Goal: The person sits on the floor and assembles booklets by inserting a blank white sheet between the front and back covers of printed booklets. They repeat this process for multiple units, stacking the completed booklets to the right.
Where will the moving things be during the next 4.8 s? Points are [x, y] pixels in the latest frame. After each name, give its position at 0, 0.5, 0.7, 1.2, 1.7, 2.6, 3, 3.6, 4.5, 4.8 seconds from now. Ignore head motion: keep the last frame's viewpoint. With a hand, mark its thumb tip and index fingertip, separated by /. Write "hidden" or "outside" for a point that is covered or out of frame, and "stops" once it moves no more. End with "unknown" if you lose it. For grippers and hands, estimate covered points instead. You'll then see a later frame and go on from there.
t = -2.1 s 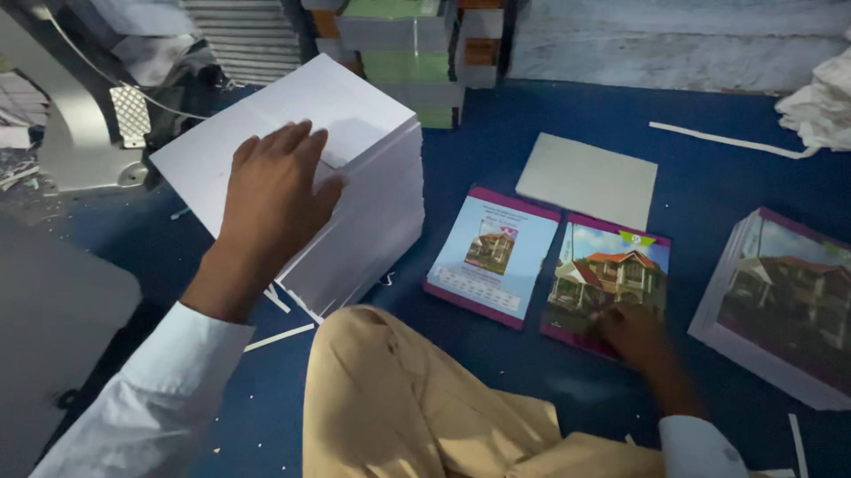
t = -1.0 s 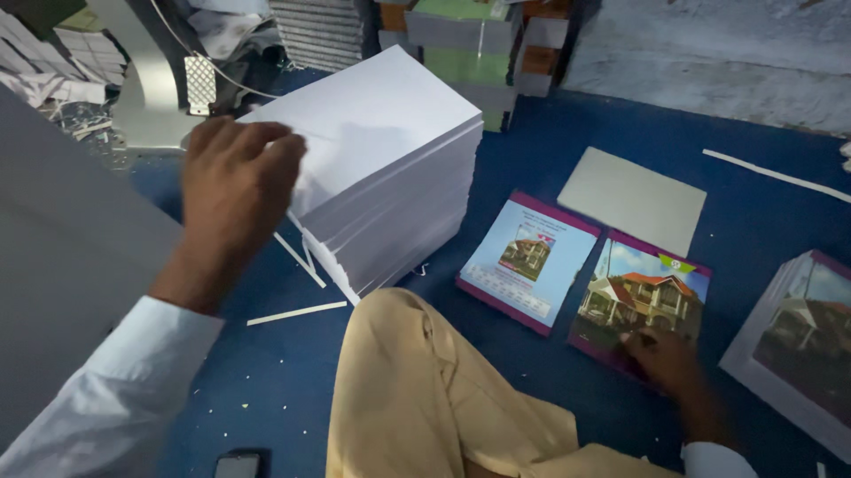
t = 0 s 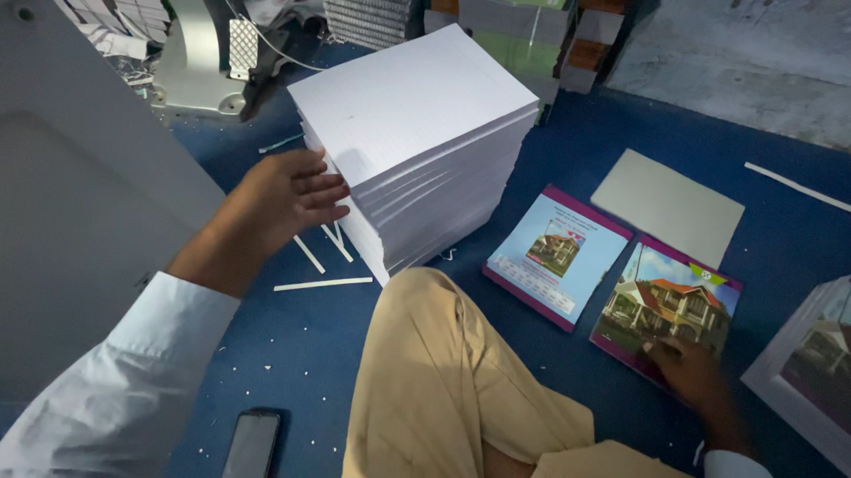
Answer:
block of white ruled pages: [410, 101] [410, 101] [410, 101] [410, 97] [411, 93] [408, 94] [406, 87] [483, 73] [635, 262] [639, 277]
left hand: [312, 155]/[318, 167] [317, 145]/[327, 160] [316, 141]/[321, 153] [304, 125]/[295, 125] [319, 106]/[338, 131] [355, 108]/[349, 120] [353, 108]/[346, 108] [429, 118]/[425, 101] [596, 292]/[590, 269] [600, 306]/[591, 284]
right hand: [647, 345]/[659, 345] [644, 344]/[658, 341] [646, 344]/[654, 347] [643, 343]/[658, 342] [645, 342]/[660, 342] [643, 345]/[652, 354] [642, 345]/[650, 349] [645, 342]/[648, 344] [686, 300]/[663, 290] [662, 305]/[661, 291]

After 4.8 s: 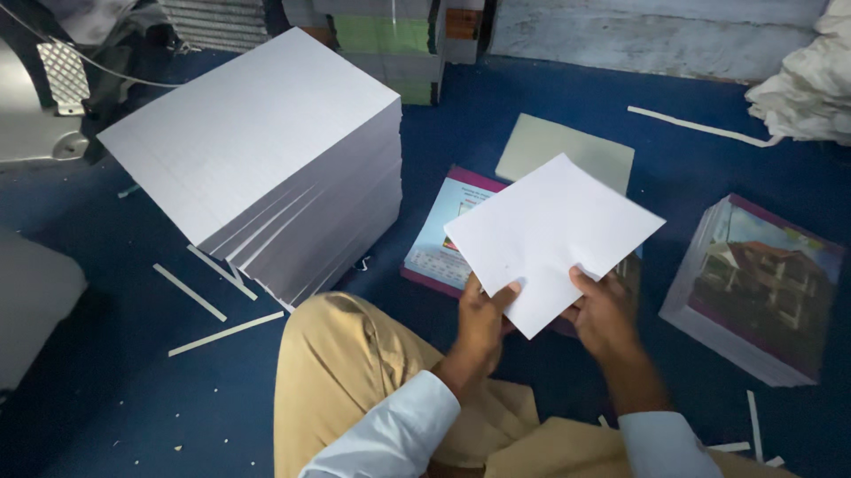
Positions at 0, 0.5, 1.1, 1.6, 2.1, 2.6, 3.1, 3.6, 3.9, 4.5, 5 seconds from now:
block of white ruled pages: [553, 242] [578, 243] [563, 265] [543, 268] [530, 262] [501, 238] [494, 243] [493, 245] [493, 246] [499, 250] [491, 258]
front cover with house picture: [587, 268] [587, 268] [587, 268] [587, 268] [587, 268] [587, 268] [587, 268] [587, 268] [587, 268] [611, 252] [586, 231]
left hand: [518, 285]/[507, 262] [507, 272]/[502, 260] [525, 285]/[476, 238] [508, 255]/[508, 251] [503, 259]/[500, 242] [479, 242]/[467, 227] [469, 248]/[457, 232] [465, 249]/[457, 236] [465, 250]/[456, 235] [475, 250]/[468, 233] [477, 255]/[465, 242]
right hand: [574, 268]/[574, 253] [603, 275]/[612, 269] [589, 286]/[589, 277] [579, 284]/[575, 271] [571, 275]/[567, 270] [546, 288]/[542, 289] [536, 295]/[544, 302] [591, 308]/[628, 324] [596, 312]/[644, 319] [660, 284]/[665, 281] [628, 265]/[637, 255]

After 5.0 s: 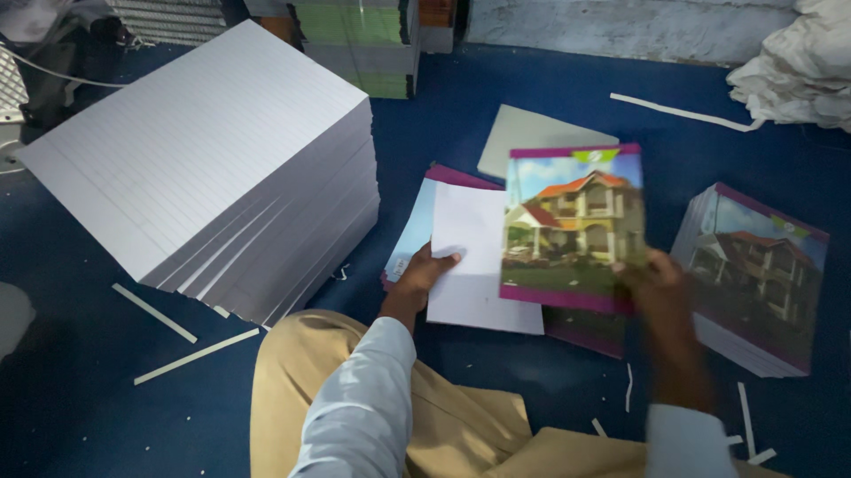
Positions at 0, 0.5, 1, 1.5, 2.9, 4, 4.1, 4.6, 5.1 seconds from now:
block of white ruled pages: [476, 258] [448, 261] [436, 268] [435, 271] [436, 244] hidden hidden [530, 339] [539, 339]
front cover with house picture: [573, 228] [509, 256] [487, 258] [482, 257] [484, 258] [538, 251] [545, 248] [561, 252] [581, 267]
light blue back cover: [419, 228] [419, 228] [419, 228] [419, 228] [419, 228] [419, 228] [419, 228] [419, 228] [444, 242]
left hand: [461, 256]/[448, 242] [433, 234]/[445, 245] [435, 236]/[455, 247] [434, 236]/[452, 246] [463, 258]/[453, 243] [502, 257]/[497, 236] [507, 256]/[499, 234] [473, 245]/[468, 238] [477, 283]/[458, 251]
right hand: [617, 263]/[625, 252] [553, 282]/[581, 268] [532, 289]/[554, 269] [523, 289]/[546, 263] [519, 293]/[537, 272] [561, 277]/[569, 263] [561, 276]/[563, 264] [577, 276]/[584, 278] [588, 276]/[592, 275]

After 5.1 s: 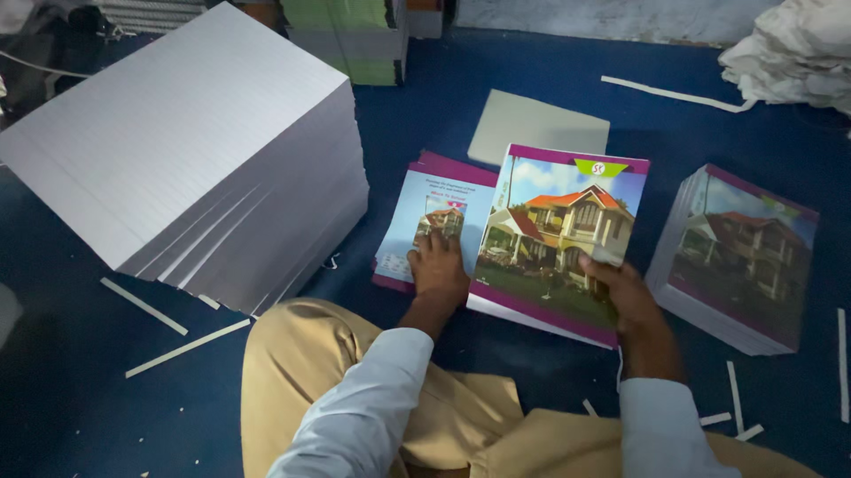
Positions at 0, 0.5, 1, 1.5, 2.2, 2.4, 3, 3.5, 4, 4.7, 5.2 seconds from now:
block of white ruled pages: [532, 324] [536, 324] [541, 322] [548, 322] [554, 315] [553, 316] [537, 314] [522, 316] [513, 313] [494, 312] hidden
front cover with house picture: [558, 242] [563, 243] [572, 242] [578, 241] [596, 233] [598, 233] [556, 241] [534, 245] [525, 246] [520, 248] [517, 247]
light blue back cover: [433, 228] [437, 232] [434, 232] [445, 166] [466, 206] [476, 199] [467, 235] [457, 210] [454, 191] hidden hidden
left hand: [469, 270]/[450, 238] [461, 269]/[451, 233] [489, 262]/[455, 250] [454, 197]/[444, 202] [424, 208]/[436, 203] [436, 227]/[442, 216] [460, 250]/[458, 237] [466, 227]/[473, 234] [473, 230]/[473, 232] [475, 243]/[474, 232] [478, 244]/[471, 229]
right hand: [580, 260]/[584, 259] [584, 260]/[583, 252] [594, 261]/[596, 260] [599, 260]/[602, 252] [617, 257]/[620, 240] [611, 252]/[619, 243] [580, 256]/[582, 255] [553, 257]/[554, 244] [547, 255]/[551, 255] [541, 255]/[546, 259] [536, 257]/[556, 269]

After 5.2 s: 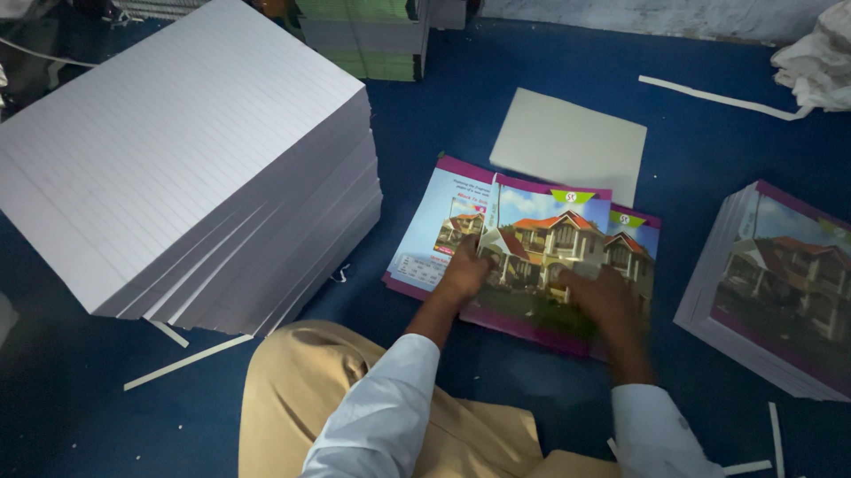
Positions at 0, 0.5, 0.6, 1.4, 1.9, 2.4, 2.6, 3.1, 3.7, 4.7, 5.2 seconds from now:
clear plastic sheet: [569, 143] [569, 143] [569, 143] [569, 143] [569, 143] [566, 130] [565, 128] [581, 117] [602, 145] [540, 259] [542, 260]
left hand: [497, 257]/[489, 239] [501, 251]/[495, 238] [503, 252]/[496, 243] [500, 258]/[499, 244] [500, 261]/[499, 246] [502, 260]/[501, 249] [503, 258]/[502, 246] [504, 259]/[501, 243] [500, 260]/[499, 244] [484, 239]/[499, 248] [501, 256]/[497, 245]
right hand: [559, 274]/[579, 286] [560, 278]/[591, 283] [560, 279]/[585, 286] [587, 197]/[617, 217] [577, 179]/[628, 200] [569, 184]/[621, 206] [566, 183]/[607, 206] [611, 156]/[628, 155] [676, 145]/[688, 113] [583, 259]/[603, 236] [578, 258]/[596, 242]

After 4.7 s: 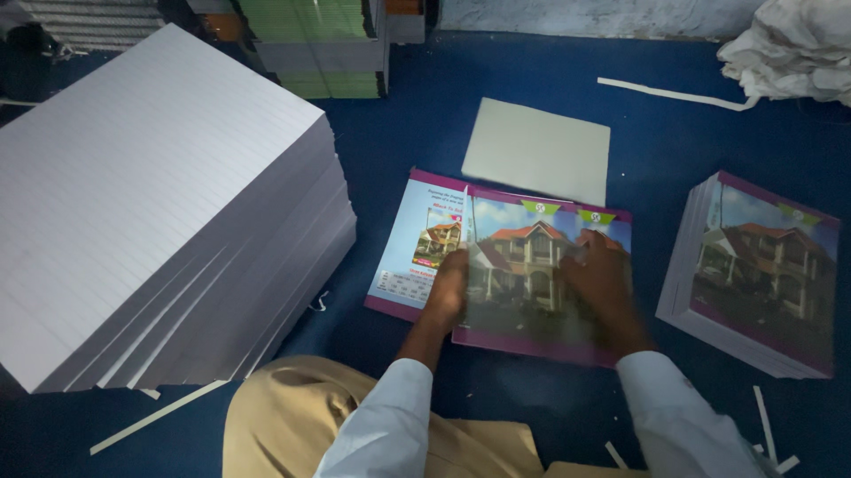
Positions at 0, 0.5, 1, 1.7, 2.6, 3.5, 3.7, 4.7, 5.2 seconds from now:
front cover with house picture: [520, 272] [521, 273] [521, 271] [543, 239] [550, 226] stops
clear plastic sheet: [521, 272] [522, 273] [523, 271] [543, 239] [550, 226] stops
left hand: [464, 250]/[480, 257] [482, 266]/[477, 256] [488, 269]/[480, 249] [500, 242]/[495, 224] [483, 236]/[458, 204] [487, 231]/[466, 211] [487, 233]/[465, 210] [485, 234]/[467, 215] [484, 234]/[460, 209]
right hand: [563, 262]/[579, 238] [558, 262]/[573, 243] [563, 265]/[573, 265] [575, 253]/[577, 230] [565, 249]/[582, 230] [569, 246]/[580, 230] [571, 243]/[580, 228] [568, 246]/[589, 220] [562, 249]/[588, 220]

